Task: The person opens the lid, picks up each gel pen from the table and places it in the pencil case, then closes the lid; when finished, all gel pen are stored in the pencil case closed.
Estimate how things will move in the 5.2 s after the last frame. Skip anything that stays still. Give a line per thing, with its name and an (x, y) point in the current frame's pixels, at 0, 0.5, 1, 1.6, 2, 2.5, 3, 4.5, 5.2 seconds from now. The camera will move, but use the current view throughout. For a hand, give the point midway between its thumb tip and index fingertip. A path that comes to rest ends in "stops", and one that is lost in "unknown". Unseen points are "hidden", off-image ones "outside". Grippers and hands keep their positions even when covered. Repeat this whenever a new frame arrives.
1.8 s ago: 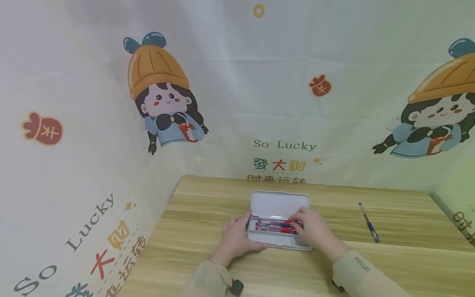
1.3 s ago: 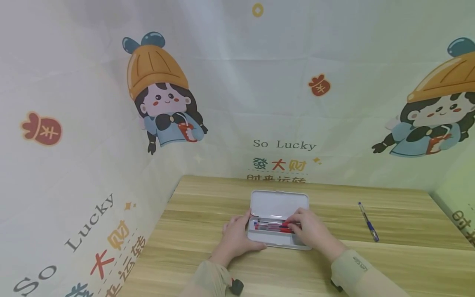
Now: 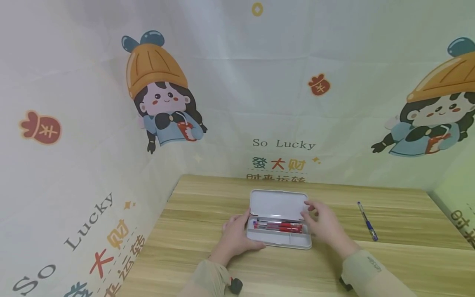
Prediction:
blue gel pen: (367, 221) (367, 221) (367, 221) (367, 221) (367, 220) (367, 221) (367, 221) (346, 210) (319, 200)
right hand: (292, 204) (313, 201) (331, 201) (348, 204) (355, 208) (356, 212) (356, 217) (339, 210) (311, 202)

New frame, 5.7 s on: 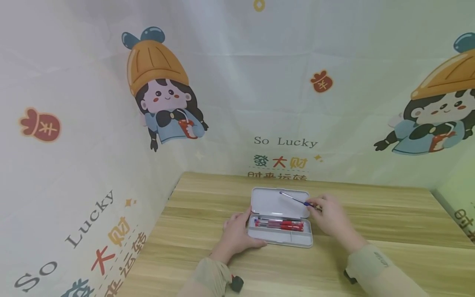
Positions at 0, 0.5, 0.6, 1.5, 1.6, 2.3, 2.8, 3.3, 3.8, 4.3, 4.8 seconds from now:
blue gel pen: (300, 201) (284, 210) (281, 211) (277, 219) stops
right hand: (296, 202) (282, 208) (280, 209) (277, 215) (277, 215) (277, 211) (291, 180) (290, 181) (288, 184) (289, 191) (289, 200)

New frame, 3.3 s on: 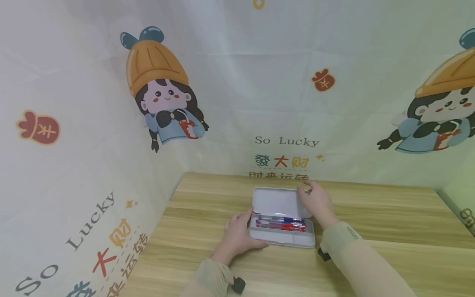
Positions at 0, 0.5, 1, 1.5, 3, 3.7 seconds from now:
white pencil case: (282, 218) (282, 218) (281, 220) (282, 224) (281, 229) (282, 229)
right hand: (291, 181) (289, 184) (291, 191) (291, 200) (290, 230) (289, 233)

